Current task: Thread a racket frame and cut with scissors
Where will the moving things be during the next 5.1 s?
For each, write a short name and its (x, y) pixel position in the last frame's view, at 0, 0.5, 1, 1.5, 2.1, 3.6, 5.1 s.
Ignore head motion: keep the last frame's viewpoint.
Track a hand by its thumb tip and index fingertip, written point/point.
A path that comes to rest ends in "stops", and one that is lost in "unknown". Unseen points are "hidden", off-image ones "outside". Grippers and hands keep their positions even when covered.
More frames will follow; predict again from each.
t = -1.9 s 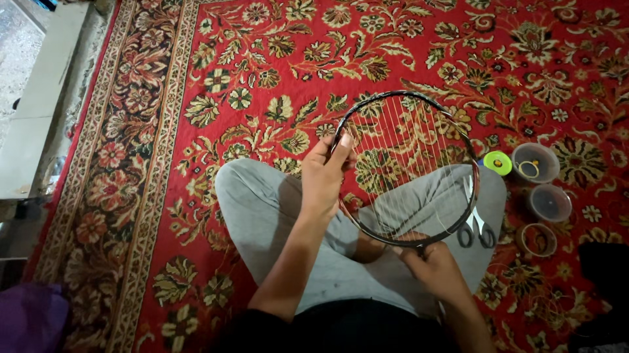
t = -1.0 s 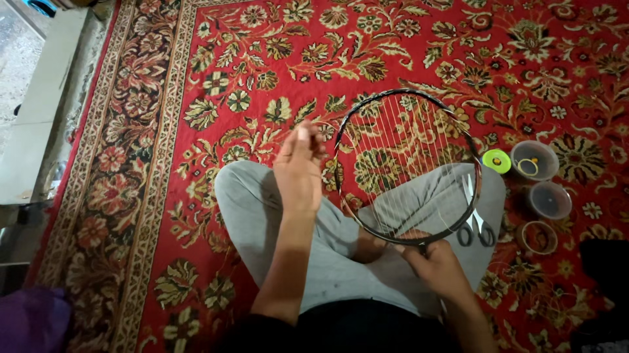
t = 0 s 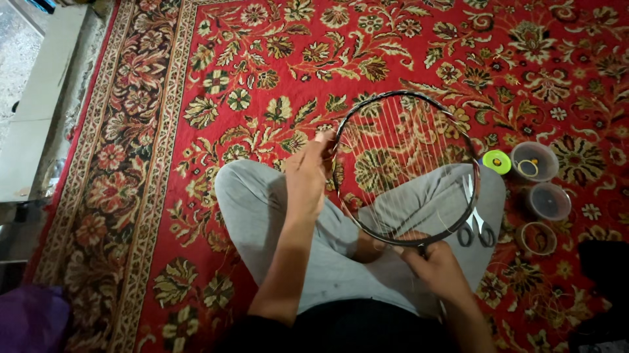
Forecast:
badminton racket with strings: (407, 169) (408, 166) (406, 165) (406, 167) (409, 164) (424, 125) (419, 133)
left hand: (321, 138)/(336, 132) (370, 196)/(359, 160) (374, 224)/(369, 179) (373, 223)/(367, 186) (382, 235)/(381, 226) (437, 259)/(436, 253) (340, 174)/(335, 145)
right hand: (396, 248)/(393, 255) (399, 246)/(403, 258) (396, 247)/(392, 247) (397, 247)/(393, 246) (402, 245)/(396, 244) (413, 184)/(411, 195) (343, 214)/(336, 226)

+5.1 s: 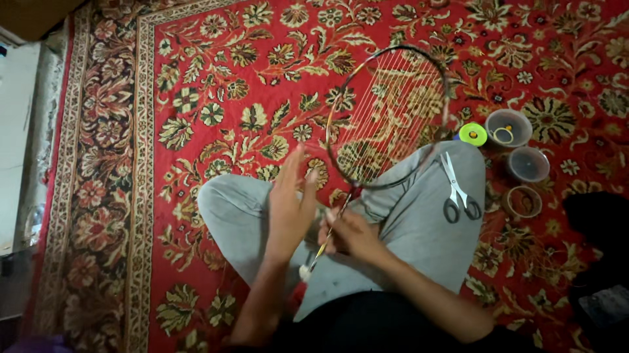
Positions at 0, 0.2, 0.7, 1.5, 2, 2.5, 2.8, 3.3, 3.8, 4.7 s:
badminton racket with strings: (387, 121) (371, 131) (360, 141) (372, 159) (365, 164) (360, 166) (354, 163) (354, 165) (355, 165) (360, 169)
left hand: (314, 175)/(304, 147) (321, 174)/(319, 158) (317, 178)/(320, 195) (290, 193)/(294, 190) (306, 190)/(302, 210) (321, 193)/(309, 214) (316, 194)/(305, 210) (324, 195)/(312, 208) (322, 198)/(315, 201) (320, 194)/(314, 206)
right hand: (326, 213)/(322, 226) (319, 226)/(317, 241) (351, 198)/(351, 195) (387, 101)/(383, 98) (380, 111)/(377, 107) (373, 124)/(367, 98) (356, 132)/(362, 108) (357, 122)/(369, 108) (349, 140)/(356, 109) (348, 136)/(356, 115)

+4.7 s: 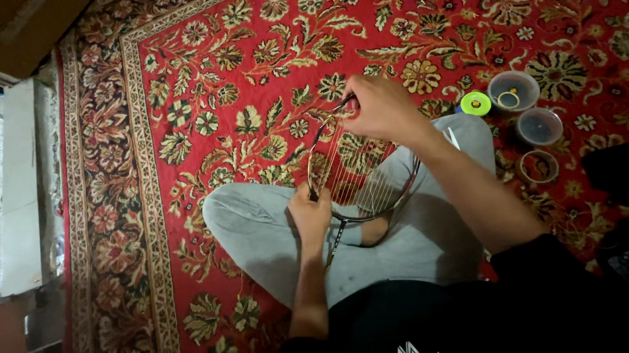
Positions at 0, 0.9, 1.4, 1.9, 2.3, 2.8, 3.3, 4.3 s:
badminton racket with strings: (362, 159) (376, 159) (374, 155) (381, 157) (370, 152) (326, 125) (316, 129) (320, 125)
left hand: (325, 190)/(320, 202) (326, 217)/(332, 241) (327, 215)/(329, 236) (325, 214)/(335, 225) (325, 209)/(330, 222) (335, 203)/(322, 226) (340, 205)/(332, 210) (345, 198)/(330, 213)
right hand: (344, 126)/(349, 104) (350, 121)/(360, 94) (337, 216)/(357, 232) (343, 209)/(335, 198) (348, 214)/(338, 207) (362, 207)/(354, 205) (368, 233)/(363, 235) (369, 182)/(362, 182)

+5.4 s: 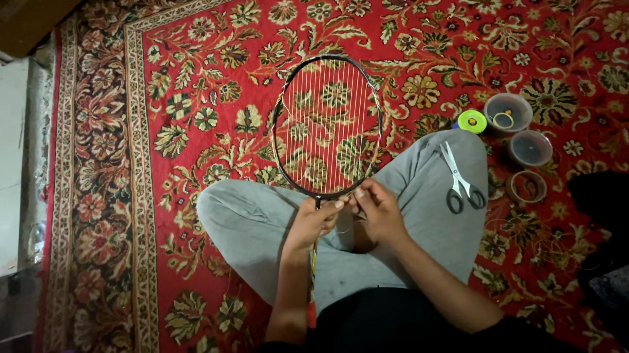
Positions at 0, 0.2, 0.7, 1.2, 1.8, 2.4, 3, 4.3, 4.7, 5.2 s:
badminton racket with strings: (326, 128) (326, 129) (305, 130) (317, 130) (314, 131) (323, 130) (314, 132) stops
left hand: (344, 201)/(327, 216) (345, 199)/(328, 216) (326, 198)/(328, 194) (337, 205)/(336, 207) (337, 206)/(341, 200) (343, 202)/(334, 212) (325, 202)/(330, 196) (343, 204)/(338, 211) (336, 197)/(331, 195) (329, 199)/(324, 204)
right hand: (359, 189)/(355, 189) (358, 195)/(378, 160) (402, 186)/(400, 183) (348, 225)/(359, 234) (355, 191)/(343, 191) (339, 197)/(342, 172) (356, 208)/(369, 226) (350, 195)/(367, 162) (383, 190)/(386, 171) (339, 228)/(347, 248)

